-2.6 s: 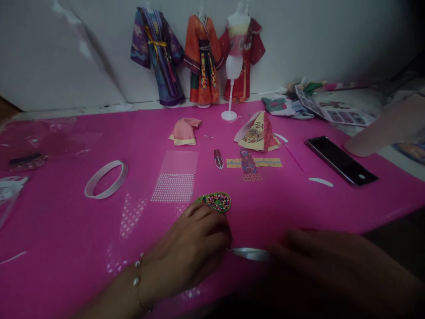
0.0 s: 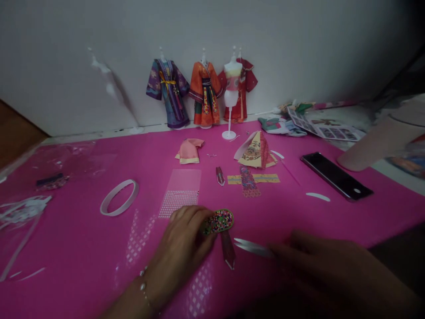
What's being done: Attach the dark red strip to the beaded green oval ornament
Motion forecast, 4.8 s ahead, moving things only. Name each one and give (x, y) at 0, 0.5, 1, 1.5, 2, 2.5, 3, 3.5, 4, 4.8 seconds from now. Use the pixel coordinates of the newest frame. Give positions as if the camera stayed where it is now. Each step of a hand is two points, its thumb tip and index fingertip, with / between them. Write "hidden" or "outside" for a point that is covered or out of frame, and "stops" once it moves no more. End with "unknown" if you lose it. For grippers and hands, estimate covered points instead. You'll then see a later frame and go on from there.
red-handled scissors: (265, 252) (261, 246) (260, 241) (264, 249) (264, 248) (263, 244) (264, 242) (265, 241) (265, 242) (255, 229)
green oval tray of beads: (217, 222) (225, 230) (227, 236) (228, 234) (228, 236) (227, 237) (227, 237) (227, 237) (227, 237) (219, 223)
left hand: (214, 230)/(217, 218) (223, 241)/(224, 224) (225, 247)/(229, 228) (224, 246)/(228, 227) (224, 248)/(228, 228) (224, 249)/(230, 228) (225, 247)/(231, 228) (225, 249)/(229, 228) (225, 249)/(230, 230) (218, 234)/(220, 223)
right hand: (297, 266)/(274, 257) (293, 260)/(272, 255) (292, 256)/(272, 251) (298, 262)/(276, 254) (295, 264)/(278, 258) (293, 259)/(277, 253) unknown

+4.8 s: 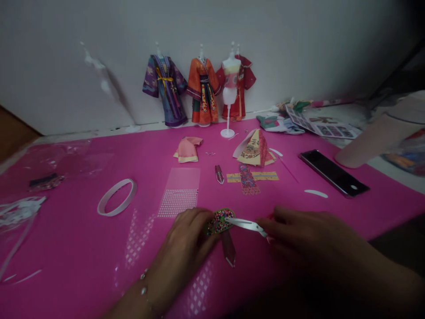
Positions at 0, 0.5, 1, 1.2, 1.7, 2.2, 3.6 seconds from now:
red-handled scissors: (254, 227) (247, 227) (245, 228) (249, 226) (263, 242) (266, 264) (271, 257)
left hand: (218, 232)/(219, 221) (210, 222)/(217, 220) (210, 221)/(218, 223) (209, 221)/(216, 222) (211, 227)/(217, 218) (223, 252)/(233, 261) (227, 263)/(239, 267)
right hand: (275, 234)/(262, 231) (269, 232)/(252, 229) (264, 231)/(249, 228) (273, 232)/(255, 230) (293, 254)/(276, 253) (303, 268)/(274, 265) (307, 266)/(285, 261)

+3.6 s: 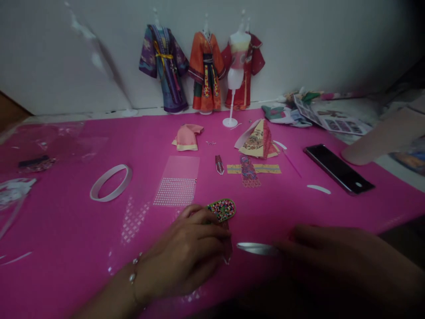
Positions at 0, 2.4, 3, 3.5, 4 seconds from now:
red-handled scissors: (267, 250) (261, 262) (262, 263) (265, 256) (269, 247)
left hand: (223, 254)/(235, 259) (228, 257)/(226, 266) stops
right hand: (304, 260)/(282, 255) (280, 268)/(270, 260) (269, 246)/(264, 241) (297, 258)/(271, 253) (299, 247)/(278, 246)

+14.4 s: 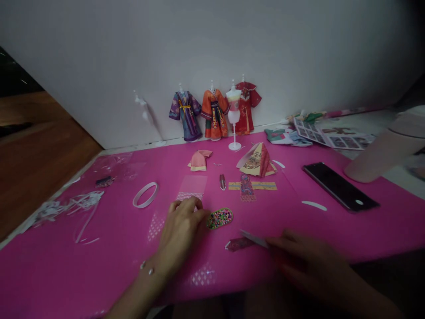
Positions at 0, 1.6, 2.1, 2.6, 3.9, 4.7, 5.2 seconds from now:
red-handled scissors: (263, 244) (264, 247) (258, 261) (252, 260) (248, 271) (248, 272) (252, 272)
green oval tray of beads: (219, 218) (211, 242) (213, 253) (215, 264) (216, 267) (223, 269) (223, 268)
left hand: (205, 215)/(210, 218) (204, 255)/(201, 238) unknown
right hand: (284, 263)/(261, 243) (290, 268)/(265, 250) (286, 271)/(264, 260) (288, 274)/(260, 265) (281, 285)/(260, 275) (277, 278)/(258, 273) (292, 286)/(266, 280)

